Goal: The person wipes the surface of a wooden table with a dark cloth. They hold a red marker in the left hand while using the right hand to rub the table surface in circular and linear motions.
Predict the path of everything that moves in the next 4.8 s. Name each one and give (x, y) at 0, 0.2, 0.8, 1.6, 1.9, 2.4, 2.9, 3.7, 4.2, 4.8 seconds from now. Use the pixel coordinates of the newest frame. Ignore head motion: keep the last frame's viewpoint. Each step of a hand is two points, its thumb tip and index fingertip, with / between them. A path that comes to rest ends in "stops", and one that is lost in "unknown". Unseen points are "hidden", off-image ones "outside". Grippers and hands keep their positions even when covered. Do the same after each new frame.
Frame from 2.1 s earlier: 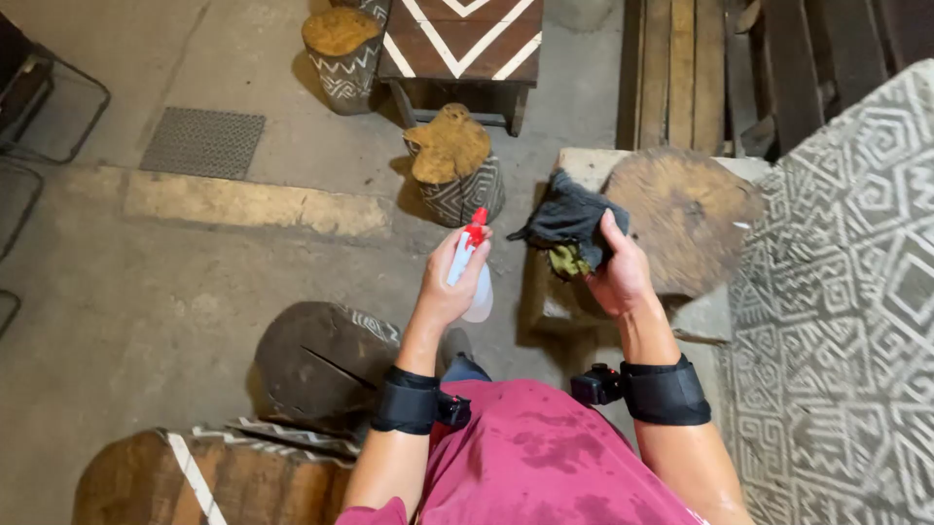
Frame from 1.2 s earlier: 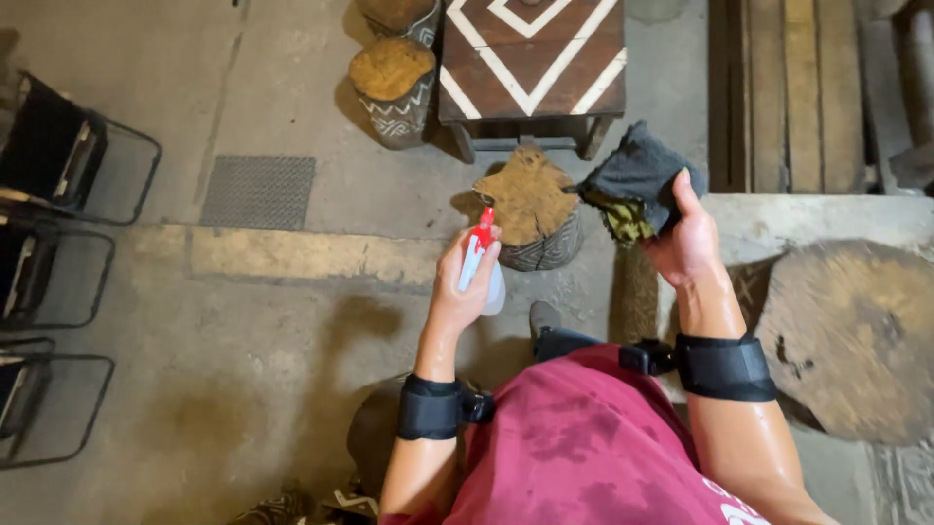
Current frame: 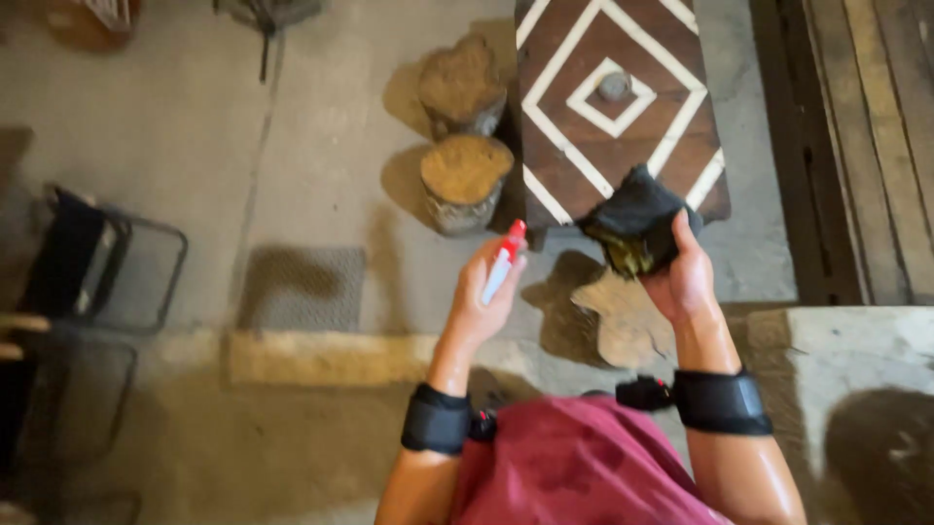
white spray bottle with red nozzle: (502, 265) (459, 221) (445, 98) outside outside outside (573, 8) outside outside outside
dark grey and green cloth: (636, 223) (594, 211) (580, 90) (572, 46) (590, 67) (667, 41) (673, 31) outside outside outside
left hand: (520, 261)/(518, 248) (476, 216)/(476, 200) (460, 98)/(464, 85) outside outside outside (588, 11)/(599, 3) outside outside outside
right hand: (683, 210)/(640, 195) (641, 199)/(607, 190) (619, 78)/(589, 71) (602, 43)/(595, 38) (615, 69)/(612, 63) (701, 41)/(689, 34) (713, 25)/(693, 26) outside (606, 2)/outside outside

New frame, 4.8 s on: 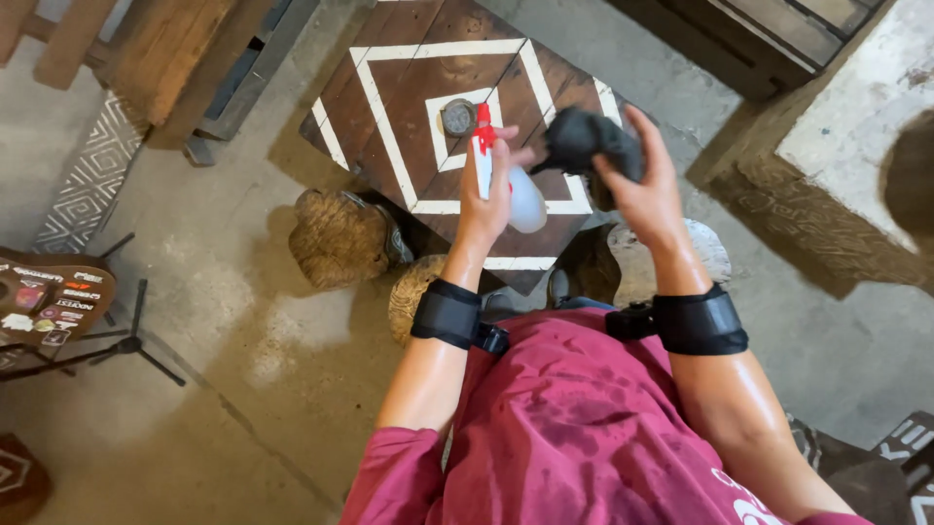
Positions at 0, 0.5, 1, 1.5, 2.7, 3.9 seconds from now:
white spray bottle with red nozzle: (496, 168) (546, 163) (576, 160) (575, 152) (561, 162) (533, 146)
dark grey and green cloth: (588, 146) (656, 179) (621, 202) (618, 166) (627, 124) (632, 120)
left hand: (499, 143)/(510, 133) (564, 157)/(560, 149) (587, 158)/(581, 158) (584, 152)/(577, 149) (577, 158)/(567, 160) (548, 141)/(544, 135)
right hand: (599, 158)/(626, 111) (681, 180)/(663, 174) (639, 209)/(631, 203) (627, 168)/(628, 159) (610, 142)/(632, 117) (610, 129)/(624, 107)

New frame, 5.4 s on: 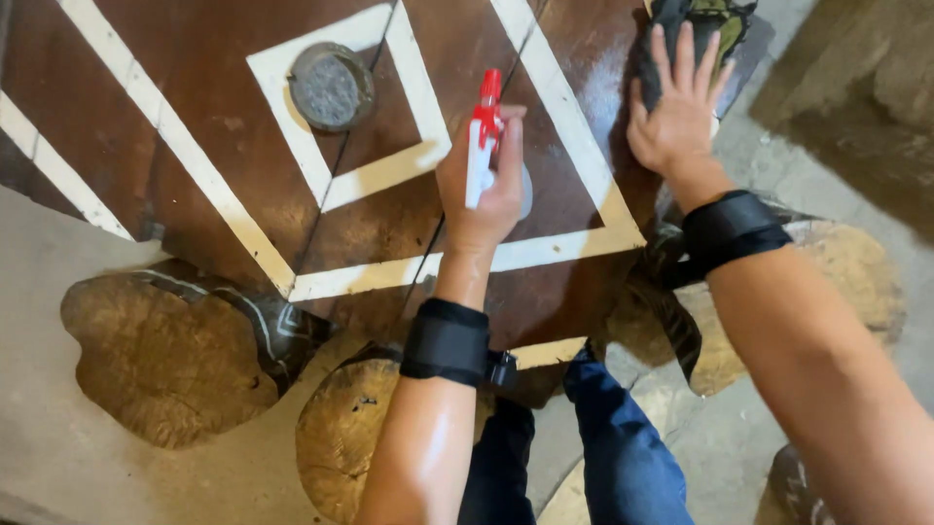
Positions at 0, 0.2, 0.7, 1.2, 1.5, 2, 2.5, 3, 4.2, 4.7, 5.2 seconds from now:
white spray bottle with red nozzle: (486, 146) (506, 138) (508, 205) (513, 286) (502, 301) (456, 329) (412, 309) (456, 351) (473, 381) (461, 448) (451, 431)
dark grey and green cloth: (692, 47) (623, 113) (632, 161) (628, 206) (628, 194) (492, 233) (511, 135) (576, 191) (602, 237) (599, 298) (577, 324)
left hand: (515, 122)/(513, 113) (537, 123)/(531, 114) (540, 198)/(528, 182) (536, 293)/(515, 279) (526, 304)/(499, 312) (485, 329)/(466, 315) (436, 303)/(424, 298) (481, 349)/(462, 338) (503, 371)/(488, 359) (492, 440)/(476, 430) (479, 433)/(462, 429)
right hand: (633, 91)/(653, 31) (580, 170)/(592, 109) (634, 186)/(618, 168) (631, 223)/(615, 193) (624, 219)/(621, 186) (488, 311)/(463, 272) (501, 147)/(503, 111) (554, 238)/(547, 191) (572, 284)/(572, 238) (618, 320)/(594, 284) (575, 339)/(590, 300)

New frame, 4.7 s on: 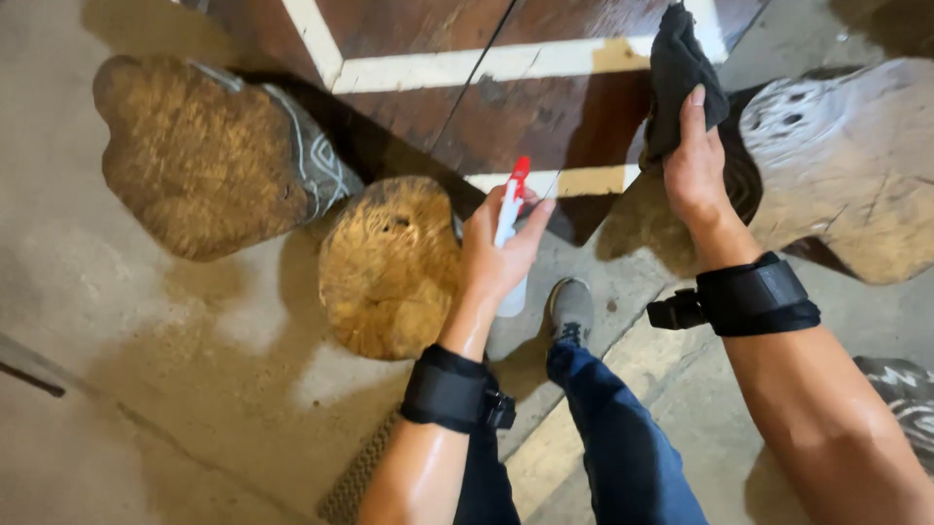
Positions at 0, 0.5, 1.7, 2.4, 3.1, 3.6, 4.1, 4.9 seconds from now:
white spray bottle with red nozzle: (511, 216) (496, 218) (366, 211) (429, 242) (490, 234) (520, 259) (480, 273) (425, 521)
dark grey and green cloth: (679, 80) (649, 111) (482, 56) (551, 102) (619, 117) (647, 136) (572, 195) (585, 327)
left hand: (547, 205)/(529, 200) (528, 214)/(506, 222) (395, 197)/(387, 196) (453, 239)/(441, 234) (515, 236)/(504, 224) (549, 263)/(538, 259) (508, 265)/(501, 263) (474, 517)/(464, 458)
right hand: (700, 96)/(673, 72) (646, 123)/(668, 84) (471, 130)/(447, 86) (547, 173)/(526, 110) (572, 174)/(579, 125) (633, 144)/(646, 112) (520, 242)/(534, 197) (616, 376)/(636, 320)

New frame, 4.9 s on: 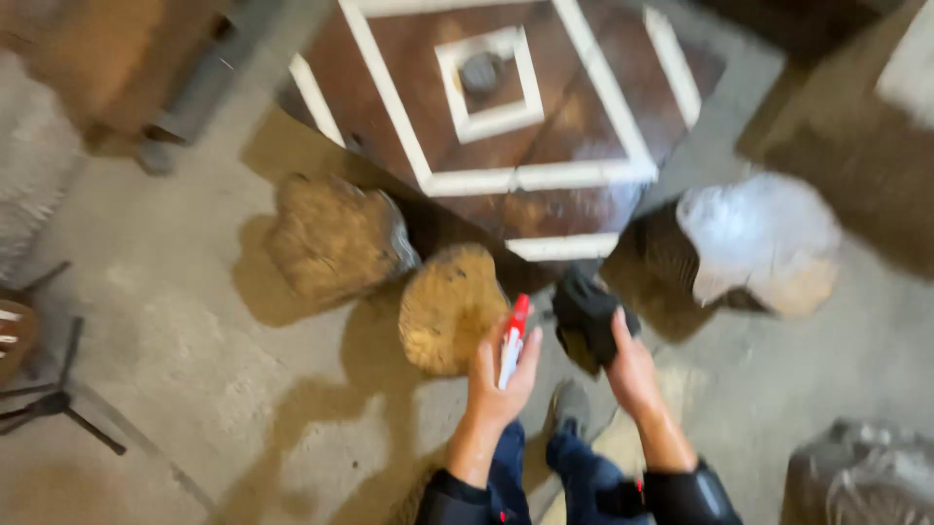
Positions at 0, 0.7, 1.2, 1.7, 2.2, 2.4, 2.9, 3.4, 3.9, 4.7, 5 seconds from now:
white spray bottle with red nozzle: (512, 343) outside outside outside outside outside outside outside (131, 81) (435, 137) (437, 139)
dark grey and green cloth: (587, 318) outside outside outside (15, 323) (128, 227) (61, 145) (188, 178) (342, 163) (500, 192) (521, 162)
left hand: (536, 334)/(530, 312) outside outside outside outside outside outside outside (153, 85)/(172, 81) (445, 140)/(441, 138) (447, 142)/(437, 145)
right hand: (609, 351)/(616, 308) outside/(530, 492) outside (138, 518)/(92, 485) (102, 306)/(41, 277) (127, 216)/(172, 185) (45, 143)/(85, 106) (191, 172)/(206, 157) (339, 162)/(358, 155) (503, 194)/(515, 186) (518, 166)/(533, 158)

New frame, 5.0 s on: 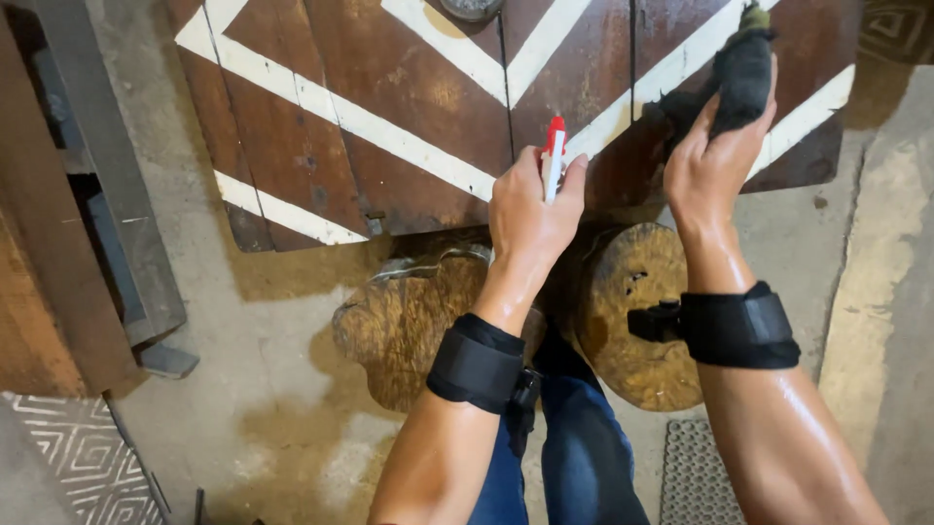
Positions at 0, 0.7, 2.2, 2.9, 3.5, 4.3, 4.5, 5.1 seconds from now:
white spray bottle with red nozzle: (553, 160) (475, 207) (404, 186) (497, 223) (501, 241) (455, 274) (432, 294) (401, 317)
dark grey and green cloth: (725, 85) (598, 48) (593, 73) (563, 136) (541, 164) (509, 184) (486, 193) (522, 272)
left hand: (584, 157)/(555, 167) (499, 195)/(486, 193) (428, 172)/(422, 171) (529, 216)/(516, 206) (525, 237)/(519, 226) (477, 269)/(470, 261) (460, 282)/(453, 272) (431, 307)/(417, 287)
right hand: (723, 97)/(749, 63) (536, 93)/(555, 23) (545, 133)/(555, 71) (550, 198)/(542, 149) (517, 224)/(513, 178) (480, 265)/(481, 219) (500, 221)/(482, 214) (532, 269)/(522, 243)

